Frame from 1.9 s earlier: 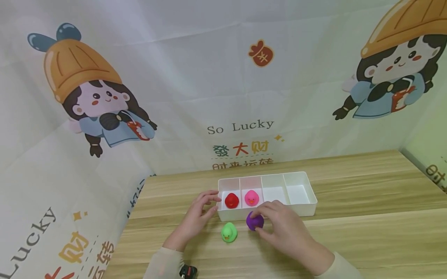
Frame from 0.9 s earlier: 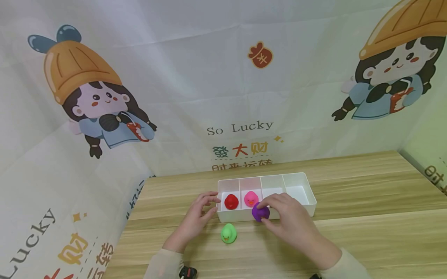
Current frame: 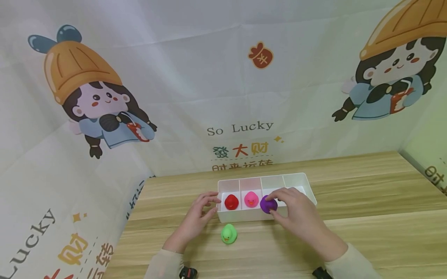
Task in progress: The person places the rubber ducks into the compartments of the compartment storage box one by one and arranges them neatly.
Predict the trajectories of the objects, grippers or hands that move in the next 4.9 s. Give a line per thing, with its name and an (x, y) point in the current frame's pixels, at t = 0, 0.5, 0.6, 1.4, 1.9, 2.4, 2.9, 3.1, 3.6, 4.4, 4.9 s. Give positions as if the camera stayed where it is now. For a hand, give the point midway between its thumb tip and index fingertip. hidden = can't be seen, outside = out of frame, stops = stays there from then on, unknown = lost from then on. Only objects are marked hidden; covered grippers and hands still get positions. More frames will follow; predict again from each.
purple rubber duck: (268, 205) (271, 199) stops
right hand: (260, 201) (263, 196) (263, 195) (263, 191) (263, 190) (263, 191) (262, 191) (263, 192) (262, 192) (259, 192) (256, 200)

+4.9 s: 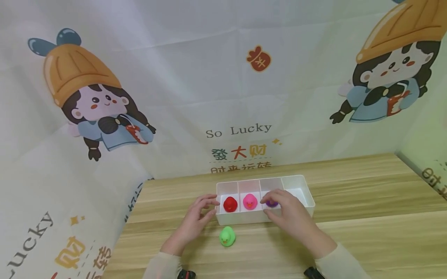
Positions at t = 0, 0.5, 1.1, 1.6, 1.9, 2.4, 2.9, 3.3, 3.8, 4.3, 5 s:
green rubber duck: (227, 236) (227, 236) (227, 236) (227, 236) (227, 236) (227, 237) (227, 237) (227, 236) (229, 236) (234, 236) (242, 227)
right hand: (254, 202) (249, 210) (239, 219) (231, 225) (227, 227) (222, 230) (220, 231) (219, 230) (219, 230) (225, 228) (232, 220)

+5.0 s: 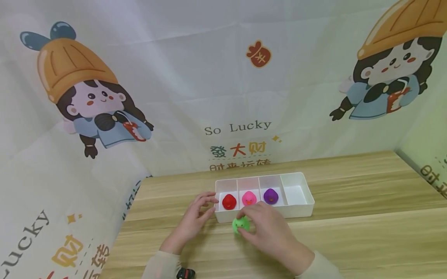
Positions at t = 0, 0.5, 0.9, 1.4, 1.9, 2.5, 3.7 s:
green rubber duck: (242, 225) (250, 215) (257, 210) (269, 202) (282, 197) (296, 191) (295, 195)
right hand: (231, 218) (240, 210) (248, 205) (259, 198) (272, 192) (284, 187) (280, 190)

